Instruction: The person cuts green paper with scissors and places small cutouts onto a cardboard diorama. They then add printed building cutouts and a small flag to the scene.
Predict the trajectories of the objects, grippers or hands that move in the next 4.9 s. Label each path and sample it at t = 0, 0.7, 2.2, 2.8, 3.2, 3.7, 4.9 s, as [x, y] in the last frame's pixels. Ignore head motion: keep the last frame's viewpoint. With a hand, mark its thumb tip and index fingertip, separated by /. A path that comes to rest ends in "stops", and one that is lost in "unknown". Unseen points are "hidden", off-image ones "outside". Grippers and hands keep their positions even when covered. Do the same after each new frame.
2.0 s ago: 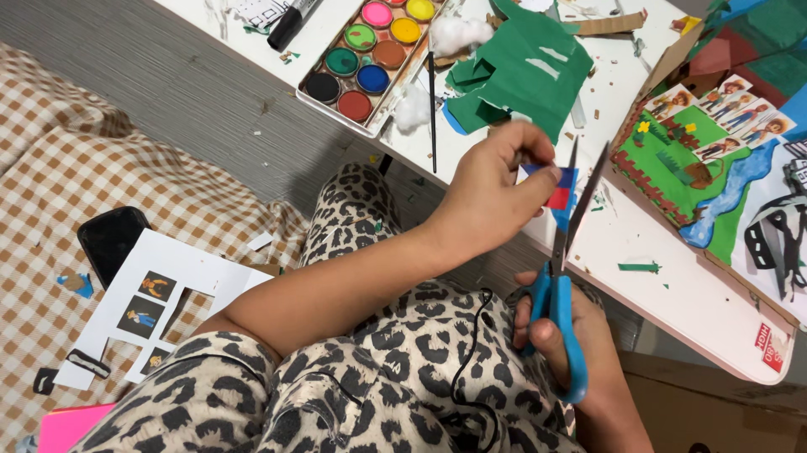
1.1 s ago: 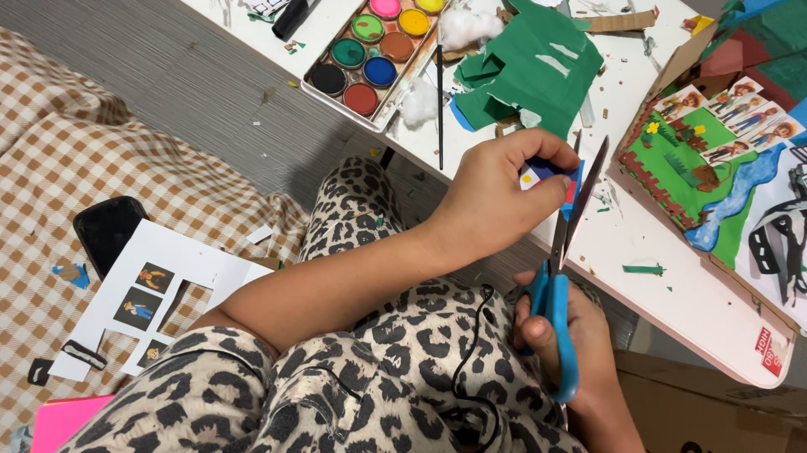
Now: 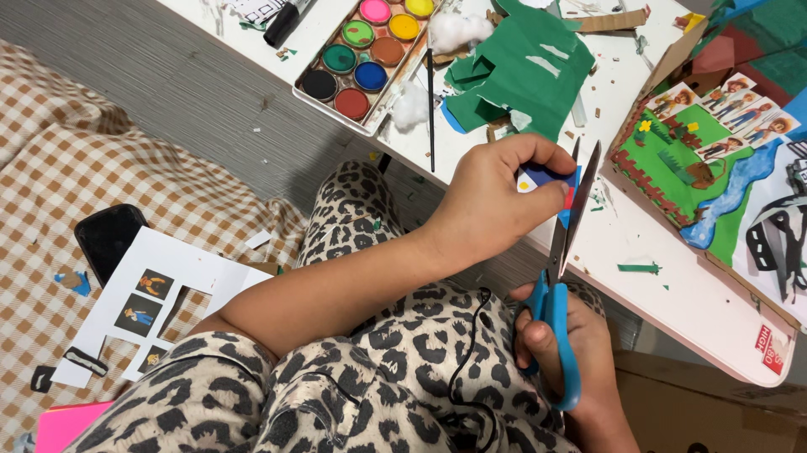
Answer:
left hand: [569, 192]/[569, 168] [567, 192]/[568, 171] [549, 188]/[548, 143] [547, 188]/[547, 146] [538, 188]/[543, 150] [545, 177]/[543, 161] [542, 196]/[534, 182]
right hand: [530, 323]/[520, 299] [515, 310]/[517, 306] [528, 319]/[514, 284] [511, 307]/[514, 293] [510, 306]/[515, 296] [524, 325]/[507, 280] [504, 299]/[505, 282]

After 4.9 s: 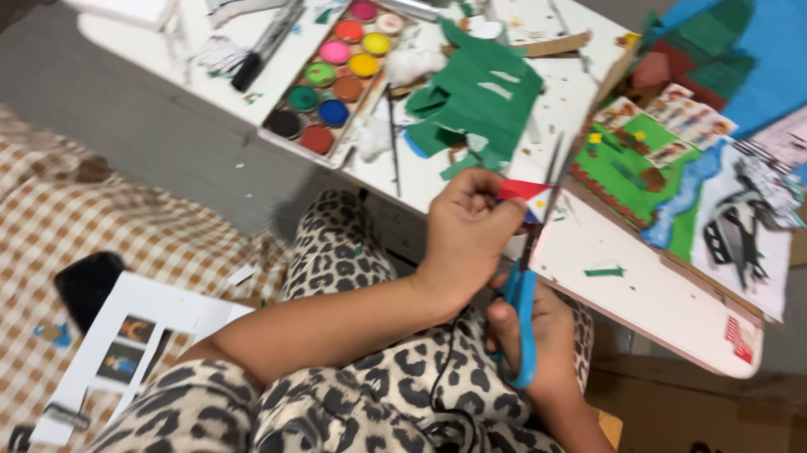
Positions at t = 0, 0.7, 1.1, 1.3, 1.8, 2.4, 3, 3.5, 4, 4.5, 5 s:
blue-handled scissors: [525, 267] [607, 234] [624, 270] stops
small paper Philippine flag: [526, 199] [632, 170] [695, 202] [756, 202] [757, 192] [736, 195] hidden hidden hidden [802, 236] [802, 236]
bunch of black paper road cutouts: [731, 235] [731, 235] [731, 235] [731, 235] [757, 207] [785, 205] outside outside [775, 175] [507, 60] [512, 78]
printed hospital building cutout: [764, 184] [764, 184] [764, 184] [764, 184] [764, 184] [764, 184] [764, 184] [764, 184] [764, 184] [764, 184] [754, 168]
left hand: [517, 203]/[508, 191] [560, 161]/[559, 136] [626, 186]/[626, 163] [697, 186]/[696, 172] [704, 179]/[706, 164] [680, 189]/[705, 172] [705, 205]/[716, 190] outside/[773, 191] [680, 104]/[683, 105] [510, 32]/[510, 23] [511, 62]/[499, 11]
right hand: [491, 303]/[492, 289] [598, 253]/[590, 204] [698, 216]/[736, 190] [688, 195]/[776, 172] [701, 214]/[751, 179] [724, 210]/[760, 179] [803, 255]/outside [767, 237]/[802, 201] [652, 177]/[711, 127] outside [729, 186]/[794, 160]

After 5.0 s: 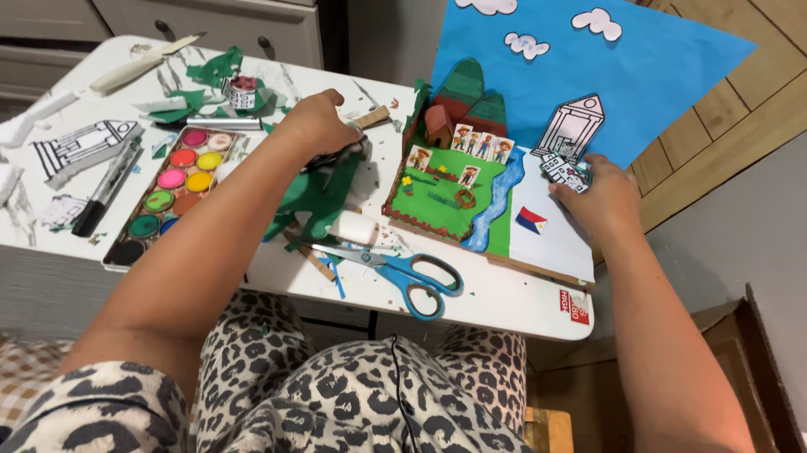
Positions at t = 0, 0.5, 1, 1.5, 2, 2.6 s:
small paper Philippine flag: [531, 220] [531, 220] [531, 220] [524, 211] [585, 241] [686, 328]
printed hospital building cutout: [564, 174] [546, 229] [538, 238] [547, 230] [596, 269] [672, 359]
cardboard landscape diorama: [518, 157] [518, 157] [512, 159] [516, 156] [575, 171] [661, 248]
left hand: [354, 136]/[336, 101] [378, 111]/[367, 100] [387, 110]/[388, 132] [398, 100]/[420, 120] [398, 122]/[426, 144] [489, 194]/[509, 206]
right hand: [554, 191]/[589, 161] [554, 240]/[575, 198] [597, 219]/[579, 224] [610, 217]/[589, 220] [682, 264]/[655, 253] [763, 370]/[737, 346]

